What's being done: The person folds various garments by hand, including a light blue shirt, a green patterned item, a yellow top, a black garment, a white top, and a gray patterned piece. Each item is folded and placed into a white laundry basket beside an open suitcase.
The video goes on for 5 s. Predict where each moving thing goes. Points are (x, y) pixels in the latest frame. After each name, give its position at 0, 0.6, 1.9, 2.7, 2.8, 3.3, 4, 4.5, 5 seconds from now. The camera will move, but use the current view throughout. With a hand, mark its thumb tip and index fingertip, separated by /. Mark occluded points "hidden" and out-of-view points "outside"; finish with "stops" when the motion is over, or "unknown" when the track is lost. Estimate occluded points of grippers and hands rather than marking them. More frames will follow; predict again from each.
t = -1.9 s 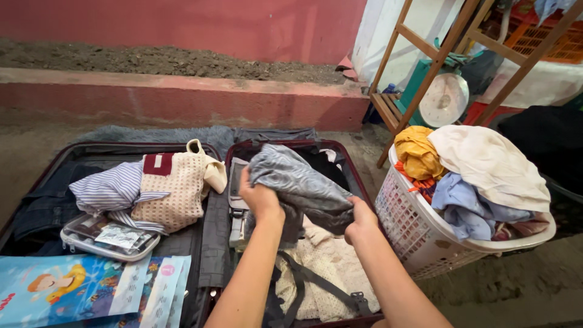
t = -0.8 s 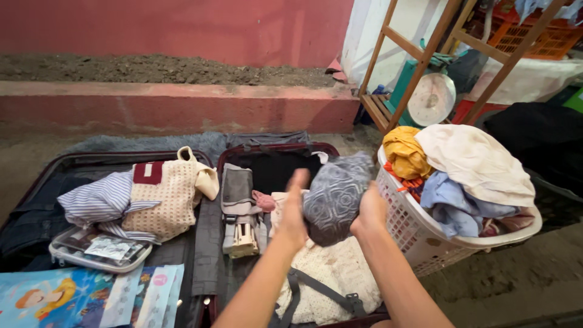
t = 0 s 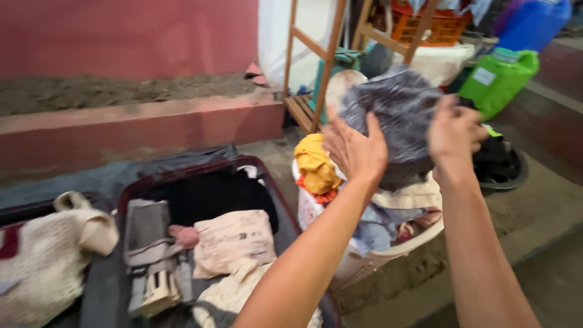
gray patterned garment: (401, 123) (372, 152) (503, 117) (454, 148) stops
cream knitted garment: (239, 296) (239, 296) (239, 296) (239, 296) (239, 296) (239, 296) (239, 296) (239, 296) (247, 318)
left hand: (371, 114)/(327, 106) (373, 175)/(364, 149) (435, 138)/(427, 112) (398, 138)/(392, 125) (368, 137)/(362, 125) (201, 216)/(199, 213) (209, 234)/(208, 230) (169, 294)/(167, 291) (189, 300)/(180, 291)
right hand: (447, 100)/(453, 111) (376, 161)/(391, 148) (479, 112)/(512, 92) (448, 154)/(465, 147) (440, 147)/(455, 139) (300, 180)/(310, 169) (335, 201)/(343, 185) (280, 301)/(307, 270) (277, 311)/(305, 295)

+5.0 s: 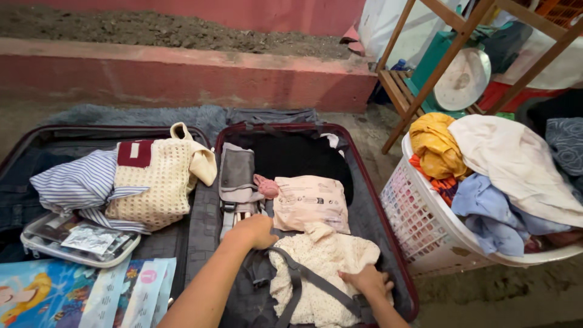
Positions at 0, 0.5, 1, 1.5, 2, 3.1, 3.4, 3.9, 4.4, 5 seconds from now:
cream knitted garment: (323, 273) (320, 205) (295, 190) (499, 72) (499, 150) (498, 144) stops
pale pink plastic zip bag: (311, 203) (311, 203) (311, 203) (311, 203) (311, 203) (311, 203) (311, 203) (306, 211) (303, 178) (246, 266)
left hand: (276, 241)/(267, 232) (303, 271)/(292, 192) (297, 175)/(285, 150) (345, 172)/(340, 152) (372, 181)/(372, 170) (255, 202)/(255, 200) (252, 207)/(251, 204) (272, 234)/(266, 225) (255, 199)/(265, 203) (265, 214)/(272, 210)
right hand: (341, 277)/(368, 271) (337, 170)/(344, 164) (339, 227)/(394, 161) (499, 107)/(572, 62) (448, 184)/(499, 141) (314, 238)/(313, 232) (316, 241)/(314, 231) (330, 184)/(328, 180) (358, 165)/(358, 162) (309, 203)/(301, 216)

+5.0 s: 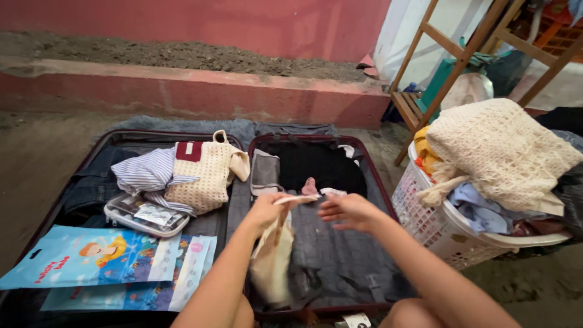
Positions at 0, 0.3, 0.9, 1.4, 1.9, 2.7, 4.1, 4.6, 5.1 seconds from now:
pale pink plastic zip bag: (273, 251) (283, 255) (286, 248) (295, 242) (304, 222) (353, 197) (359, 205) (343, 223) (341, 230)
left hand: (291, 203)/(297, 201) (310, 220)/(307, 211) (308, 219)/(306, 217) (311, 201)/(313, 194) (324, 196)/(319, 194) (285, 196)/(282, 195) (337, 222)/(334, 210) (318, 199)/(317, 199) (323, 229)/(339, 221)
right hand: (328, 195)/(321, 208) (309, 201)/(305, 205) (317, 220)/(314, 218) (323, 201)/(330, 189) (335, 192)/(333, 192) (397, 178)/(395, 178) (367, 186)/(365, 185) (351, 235)/(370, 216) (376, 269)/(360, 225)

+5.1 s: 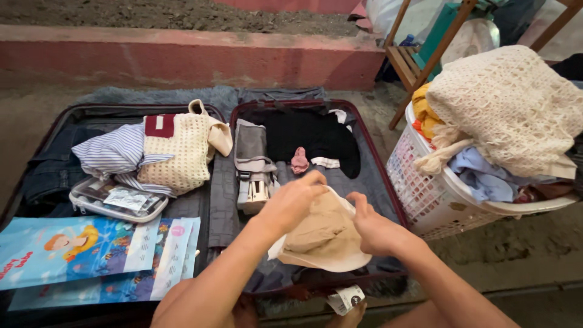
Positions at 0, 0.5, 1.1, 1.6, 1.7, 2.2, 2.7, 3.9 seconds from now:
pale pink plastic zip bag: (321, 232) (309, 225) (311, 213) (331, 193) (329, 184) (314, 192) (311, 214) (319, 199)
white and blue clothes bundle: hidden hidden hidden hidden hidden (375, 165) (342, 167) (368, 139)
left hand: (309, 202)/(326, 192) (309, 210)/(320, 187) (306, 177)/(308, 171) (257, 165)/(254, 165) (250, 170)/(245, 174) (246, 208)/(240, 203) (290, 166)/(290, 160) (269, 196)/(269, 192)
right hand: (366, 239)/(349, 194) (312, 241)/(310, 218) (303, 211)/(301, 196) (355, 179)/(347, 167) (363, 177)/(354, 165) (391, 171)/(377, 165) (348, 184)/(342, 170) (398, 136)/(384, 132)

